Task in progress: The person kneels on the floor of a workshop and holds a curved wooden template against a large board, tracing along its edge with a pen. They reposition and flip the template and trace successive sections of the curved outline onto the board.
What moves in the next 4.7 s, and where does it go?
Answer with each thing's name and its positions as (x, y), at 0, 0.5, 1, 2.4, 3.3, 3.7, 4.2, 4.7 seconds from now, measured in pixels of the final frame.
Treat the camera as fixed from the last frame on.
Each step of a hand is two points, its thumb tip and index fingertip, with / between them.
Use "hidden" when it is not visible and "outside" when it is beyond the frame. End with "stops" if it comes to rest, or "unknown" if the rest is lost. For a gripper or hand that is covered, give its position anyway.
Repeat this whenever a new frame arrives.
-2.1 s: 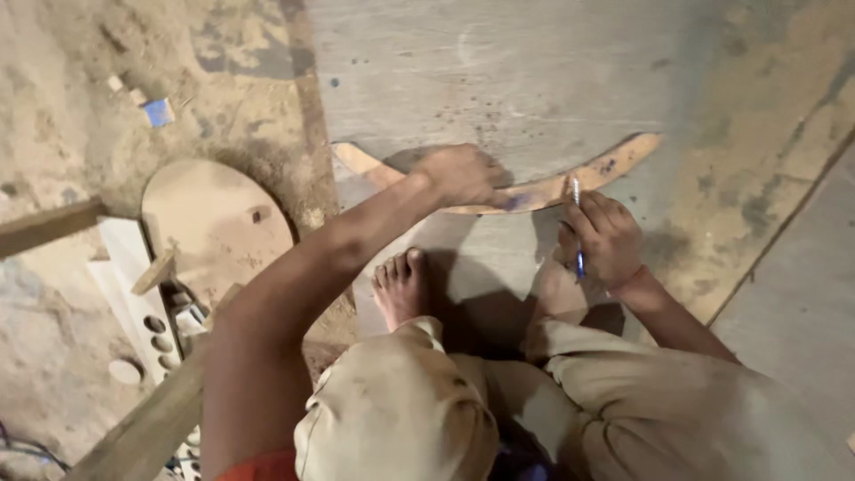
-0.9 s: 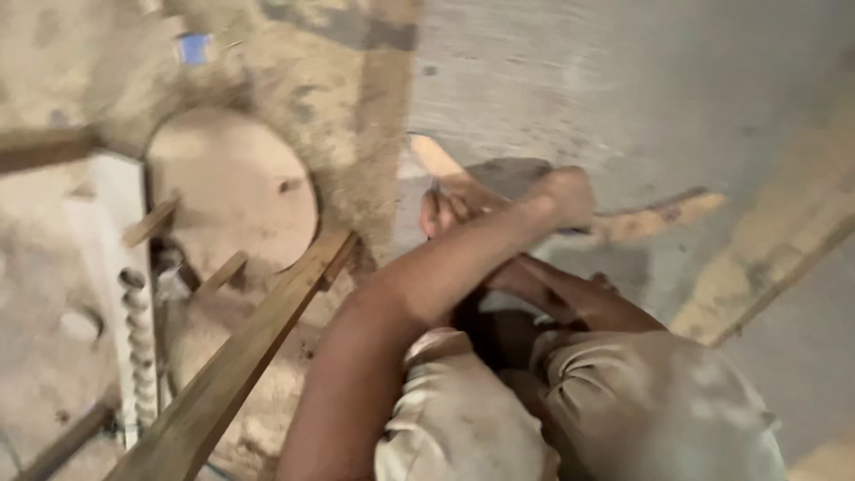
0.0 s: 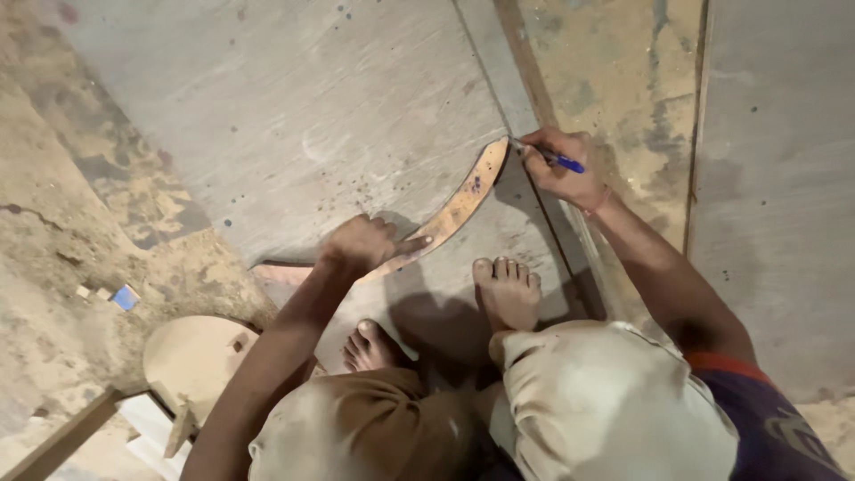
curved wooden template: (407, 253) (404, 254) (399, 254) (400, 253) (398, 261) (409, 285) (414, 281) (417, 280)
blue-capped pen: (549, 156) (530, 226) (478, 266) (500, 367) (520, 177) (530, 208) stops
left hand: (389, 242)/(429, 236) (383, 242)/(425, 237) (415, 282)/(417, 261) (277, 272)/(241, 269) (287, 278)/(254, 271) (315, 307)/(266, 291) stops
right hand: (526, 147)/(526, 143) (512, 212)/(510, 200) (451, 253)/(442, 236) (470, 388)/(457, 370) (493, 175)/(511, 142) (504, 201)/(517, 171) stops

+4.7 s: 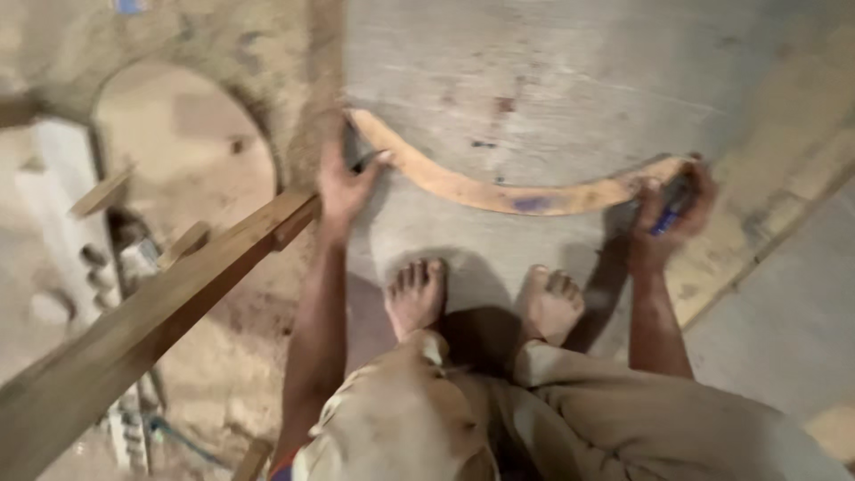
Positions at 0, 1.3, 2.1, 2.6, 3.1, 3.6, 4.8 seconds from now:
curved wooden template: (514, 200) (511, 198) (508, 197) (514, 196) (509, 194) (497, 194) (513, 196)
blue-capped pen: (673, 204) (682, 202) (682, 202) (679, 203) (481, 118) (379, 89) (724, 120)
left hand: (389, 156)/(340, 108) (389, 152)/(339, 105) (382, 151)/(331, 105) (531, 254)/(528, 202) (519, 259)/(524, 201) (521, 257)/(519, 208) (518, 258)/(530, 202)
right hand: (655, 183)/(691, 164) (659, 179)/(692, 162) (657, 179)/(697, 159) (655, 179)/(692, 161) (453, 126)/(446, 115) (366, 100)/(364, 97) (688, 144)/(684, 137)

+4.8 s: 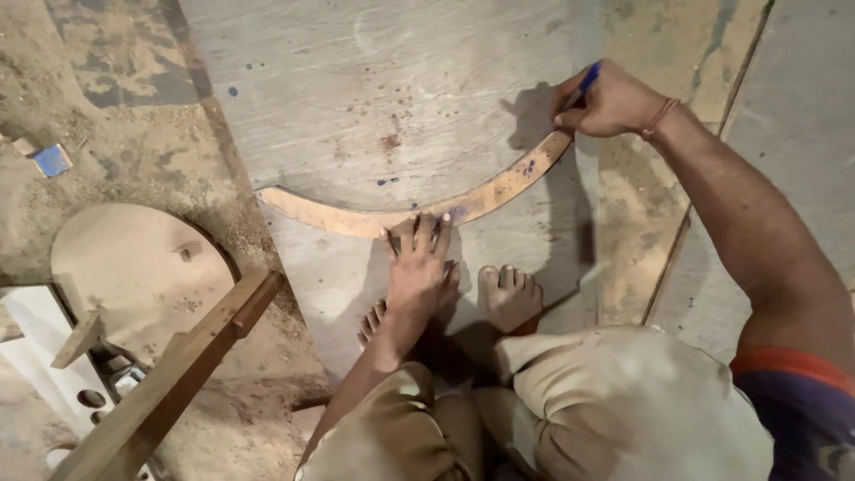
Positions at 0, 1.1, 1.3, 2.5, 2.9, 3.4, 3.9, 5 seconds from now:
blue-capped pen: (578, 91) (507, 238) (503, 237) hidden (515, 247) (607, 182) (606, 164) (578, 165)
left hand: (456, 269)/(445, 217) (439, 222)/(448, 201) (443, 224)/(438, 200) (459, 220)/(450, 209) (451, 224)/(442, 211) (428, 209)/(458, 214) (436, 212)/(454, 214) (299, 211)/(250, 185)
right hand: (558, 121)/(554, 116) (492, 237)/(489, 209) (489, 237)/(486, 212) (355, 264)/(346, 252) (497, 246)/(491, 229) (581, 166)/(576, 163) (591, 145)/(589, 139) (555, 154)/(583, 127)

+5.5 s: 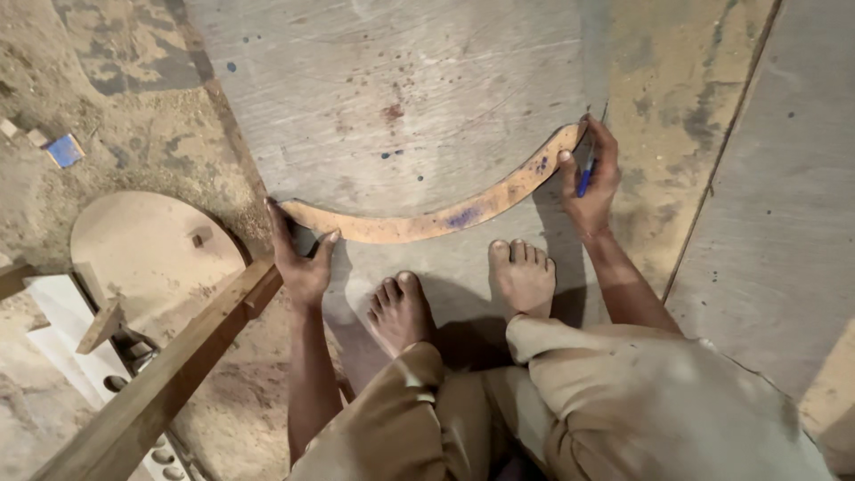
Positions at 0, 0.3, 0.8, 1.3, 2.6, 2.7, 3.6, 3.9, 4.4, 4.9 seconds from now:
blue-capped pen: (592, 158) (591, 162) (589, 166) (587, 165) (586, 165) (587, 166) (586, 166) (500, 177) (289, 177) (378, 203)
left hand: (336, 233)/(269, 202) (337, 231)/(268, 204) (341, 232)/(269, 205) (343, 229)/(269, 201) (337, 224)/(275, 206) (336, 221)/(283, 206) (475, 270)/(456, 222) (471, 272)/(452, 221) (480, 258)/(462, 227) (467, 261)/(454, 228)
right hand: (564, 151)/(591, 120) (565, 153)/(591, 122) (564, 156)/(585, 126) (564, 157)/(585, 128) (551, 160)/(585, 128) (551, 160)/(584, 128) (553, 158)/(593, 126) (467, 160)/(460, 141) (279, 190)/(278, 187) (363, 215)/(359, 210)

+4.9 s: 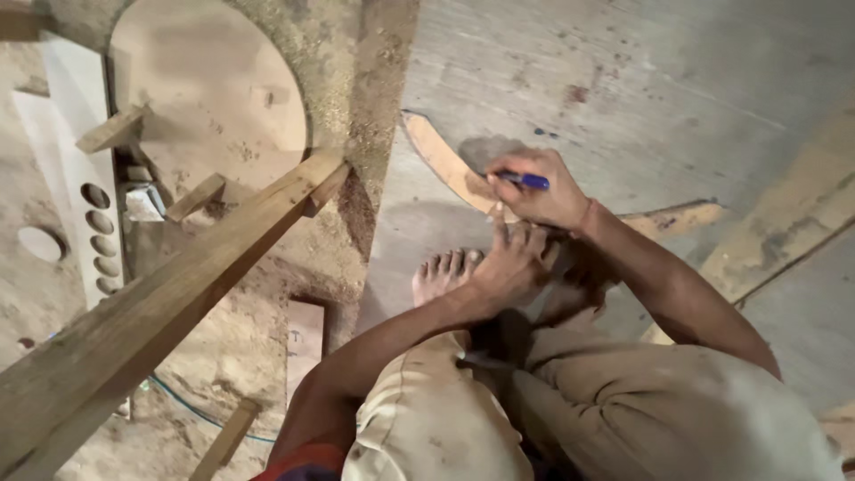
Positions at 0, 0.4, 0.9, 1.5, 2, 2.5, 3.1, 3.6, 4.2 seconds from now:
blue-capped pen: (516, 178) (659, 206) (782, 183) (635, 273) (555, 320) (397, 172) (505, 276) (719, 272) (806, 238)
left hand: (549, 271)/(555, 235) (547, 282)/(559, 230) (548, 280)/(564, 231) (541, 235)/(555, 219) (543, 211)/(565, 229) (566, 215)/(583, 223) (558, 221)/(563, 220) (557, 217)/(576, 227) (560, 215)/(580, 232)
right hand: (493, 181)/(490, 173) (646, 217)/(634, 211) (746, 198)/(735, 191) (625, 267)/(633, 244) (549, 304)/(536, 278) (405, 155)/(401, 135) (502, 270)/(496, 255) (698, 254)/(695, 245) (795, 213)/(783, 207)

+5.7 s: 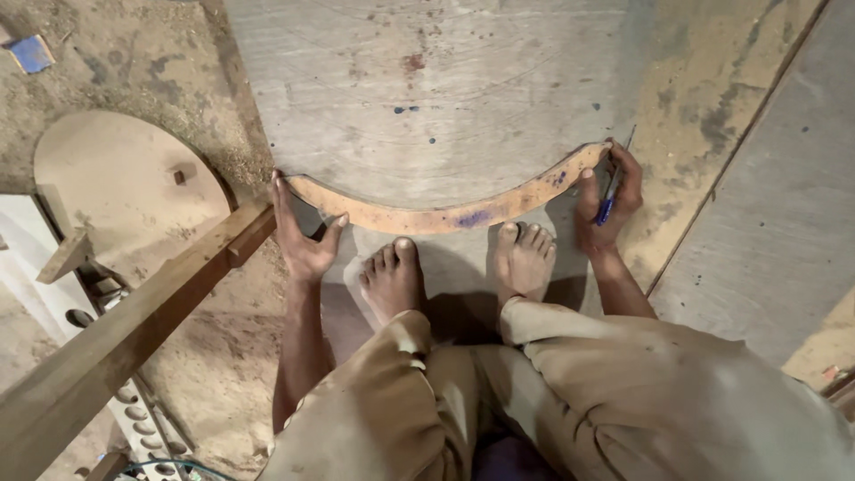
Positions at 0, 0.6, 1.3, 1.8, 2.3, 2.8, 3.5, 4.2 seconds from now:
blue-capped pen: (613, 187) (608, 190) (605, 192) (609, 186) (605, 189) (606, 192) (608, 185) (437, 168)
left hand: (344, 216)/(278, 182) (345, 216)/(283, 179) (347, 215)/(283, 180) (343, 215)/(279, 180) (344, 215)/(282, 182) (339, 213)/(281, 182) (449, 261)/(439, 235) (453, 264)/(452, 225)
right hand: (591, 171)/(616, 145) (583, 170)/(608, 149) (582, 169)/(610, 150) (583, 168)/(611, 150) (581, 168)/(610, 149) (581, 168)/(611, 149) (581, 168)/(610, 148) (403, 170)/(398, 160)

